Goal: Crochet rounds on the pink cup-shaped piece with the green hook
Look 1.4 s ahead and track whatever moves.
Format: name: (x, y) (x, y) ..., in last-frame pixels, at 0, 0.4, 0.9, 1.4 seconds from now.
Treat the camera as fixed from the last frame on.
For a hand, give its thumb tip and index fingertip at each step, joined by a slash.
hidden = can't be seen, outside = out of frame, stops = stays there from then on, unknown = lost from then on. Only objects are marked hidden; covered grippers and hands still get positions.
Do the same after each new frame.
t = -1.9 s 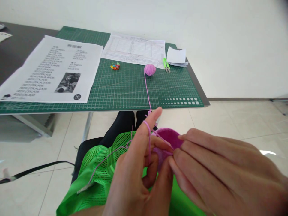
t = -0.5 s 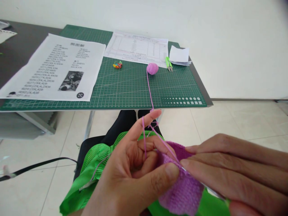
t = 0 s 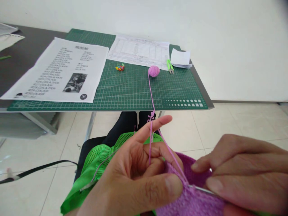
pink cup-shaped crochet piece: (190, 193) (197, 202) hidden (179, 179)

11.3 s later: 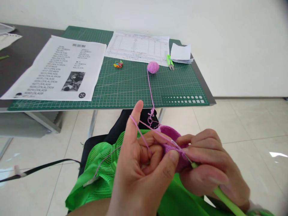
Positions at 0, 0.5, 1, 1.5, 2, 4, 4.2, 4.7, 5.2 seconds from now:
pink cup-shaped crochet piece: (172, 147) (175, 151) (163, 138) (176, 158) (174, 155) (180, 172) (179, 177) (181, 185) (182, 190)
green-handled crochet hook: hidden hidden (203, 180) (209, 176) (226, 187) (233, 189) hidden (224, 191) hidden
left hand: (177, 144)/(138, 103) (177, 146)/(141, 100) (169, 140)/(125, 103) (178, 150)/(147, 104) (175, 147)/(142, 99) (177, 159)/(159, 105) (176, 160)/(162, 106) (178, 165)/(165, 110) (180, 167)/(168, 110)

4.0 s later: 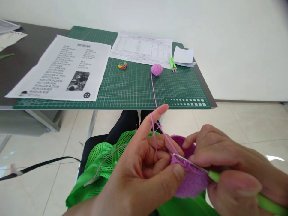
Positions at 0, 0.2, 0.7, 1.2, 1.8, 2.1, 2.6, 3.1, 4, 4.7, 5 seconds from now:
pink cup-shaped crochet piece: (189, 173) (189, 177) (191, 186) (193, 191) (194, 189) (193, 189) (191, 180) (182, 159) (189, 189) (193, 197) (191, 200)
green-handled crochet hook: (241, 190) (243, 188) (234, 192) (245, 202) (237, 201) (234, 201) (222, 191) (236, 189) (247, 168) (262, 182) (268, 187)
left hand: (186, 160)/(166, 107) (185, 161)/(169, 109) (187, 166)/(171, 113) (190, 168)/(176, 113) (201, 172)/(179, 110) (194, 170)/(177, 113) (193, 168)/(177, 109) (207, 178)/(172, 106) (196, 178)/(177, 111) (209, 195)/(188, 122) (207, 196)/(190, 128)
right hand: (191, 182)/(185, 174) (221, 173)/(196, 172) unknown

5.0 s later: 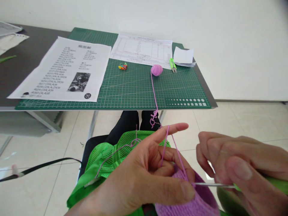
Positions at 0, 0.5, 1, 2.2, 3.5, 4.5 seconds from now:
pink cup-shaped crochet piece: (191, 199) (199, 196) (192, 175) (190, 161) (204, 191) (182, 172)
green-handled crochet hook: (268, 186) (257, 169) (233, 195) (259, 178) (262, 191) (230, 147)
left hand: (207, 196)/(190, 128) (209, 204)/(193, 122) (190, 155)/(176, 112) (160, 137)/(173, 130) (208, 175)/(179, 113) (182, 141)/(168, 103)
right hand: (232, 166)/(229, 193) (227, 151)/(219, 187) (207, 187)/(199, 175) (239, 173)/(203, 165) (204, 165)/(220, 189) (184, 192)/(169, 157)

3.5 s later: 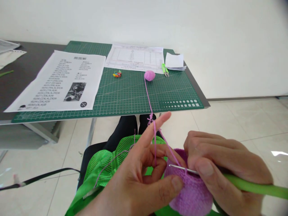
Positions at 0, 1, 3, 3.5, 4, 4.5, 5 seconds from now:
pink cup-shaped crochet piece: (190, 187) (172, 172) (210, 201) (185, 173) (191, 173) (179, 166) (169, 161)
green-handled crochet hook: (236, 182) (213, 145) hidden hidden hidden (233, 179) (223, 166)
left hand: (193, 172)/(168, 116) (172, 142)/(158, 108) unknown
right hand: (188, 163)/(206, 185) (176, 192)/(160, 159) unknown

